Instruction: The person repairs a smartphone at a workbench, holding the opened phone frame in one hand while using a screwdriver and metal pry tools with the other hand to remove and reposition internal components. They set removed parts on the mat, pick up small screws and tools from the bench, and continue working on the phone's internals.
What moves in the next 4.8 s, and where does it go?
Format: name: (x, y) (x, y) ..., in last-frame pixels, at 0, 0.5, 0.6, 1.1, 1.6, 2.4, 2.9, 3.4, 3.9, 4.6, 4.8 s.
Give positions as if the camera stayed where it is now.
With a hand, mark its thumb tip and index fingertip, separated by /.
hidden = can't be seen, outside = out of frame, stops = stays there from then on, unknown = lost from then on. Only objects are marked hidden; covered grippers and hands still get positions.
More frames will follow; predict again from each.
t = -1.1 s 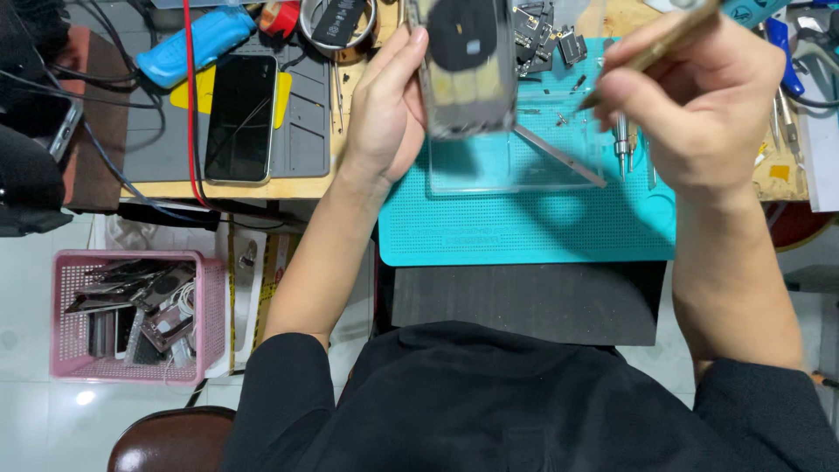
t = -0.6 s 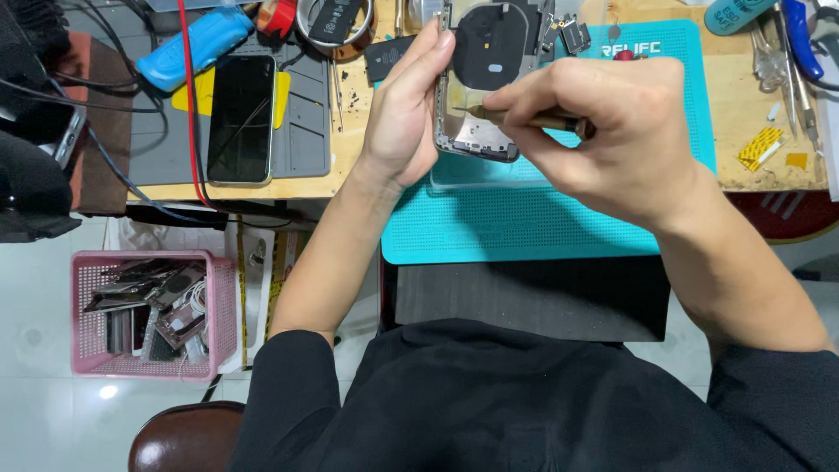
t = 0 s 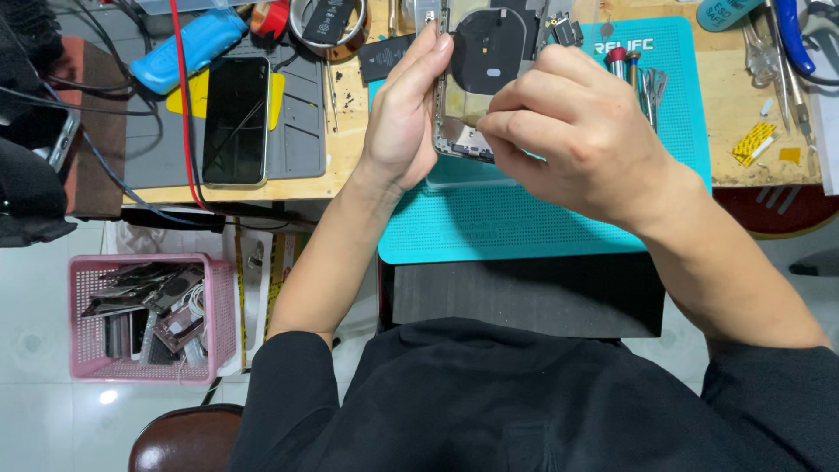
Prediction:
opened phone frame with black charging coil: (485, 72) (485, 72) (485, 72) (484, 67) (470, 65) (469, 65) (466, 68) (458, 64) (458, 65) (466, 60) (476, 64)
brass-handled screwdriver: hidden hidden hidden hidden (481, 128) (479, 130) (476, 132) (462, 129) (458, 128) (490, 126) (494, 123)
left hand: (440, 42)/(475, 17) (439, 43)/(473, 20) (439, 45)/(473, 19) (425, 43)/(467, 27) (389, 35)/(455, 14) (389, 36)/(451, 7) (387, 38)/(445, 4) (378, 38)/(438, 10) (382, 38)/(445, 10) (388, 28)/(455, 3) (397, 33)/(454, 6)
right hand: (493, 128)/(488, 125) (488, 134)/(483, 128) (490, 136)/(483, 129) (475, 134)/(486, 121) (468, 136)/(481, 122) (471, 136)/(472, 123) (461, 133)/(467, 125) (458, 130)/(471, 128) (462, 139)/(469, 126) (476, 140)/(475, 121) (481, 128)/(482, 117)

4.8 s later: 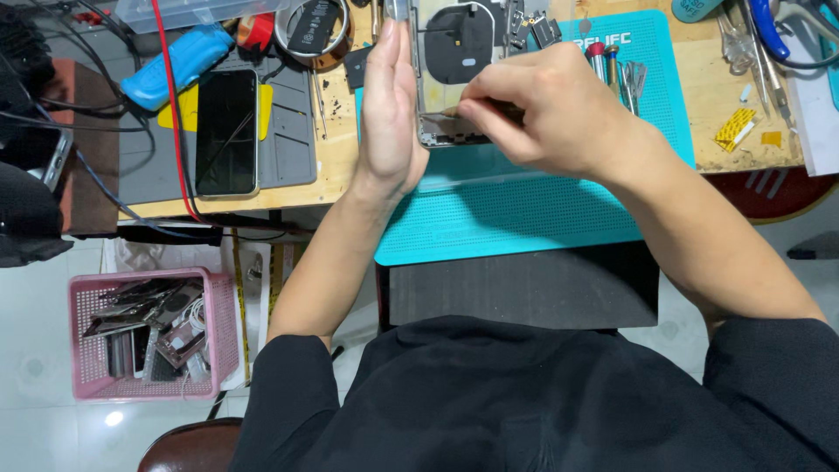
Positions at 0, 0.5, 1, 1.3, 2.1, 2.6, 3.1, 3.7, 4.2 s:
opened phone frame with black charging coil: (459, 56) (449, 55) (451, 56) (453, 55) (451, 56) (464, 69) (459, 64) (429, 55) (454, 46)
brass-handled screwdriver: (478, 111) (487, 115) (491, 113) (493, 113) (492, 114) (488, 117) (484, 115) (514, 89) (592, 100)
left hand: (381, 30)/(435, 2) (374, 33)/(431, 14) (380, 33)/(441, 17) (380, 33)/(441, 13) (383, 35)/(437, 12) (388, 50)/(421, 20) (380, 38)/(421, 5) (365, 36)/(421, 20) (412, 42)/(443, 13)
right hand: (466, 117)/(467, 106) (470, 130)/(468, 105) (474, 118)/(472, 105) (474, 118)/(472, 102) (474, 121)/(469, 107) (468, 124)/(470, 112) (467, 125)/(467, 110) (509, 96)/(493, 81) (609, 97)/(571, 85)

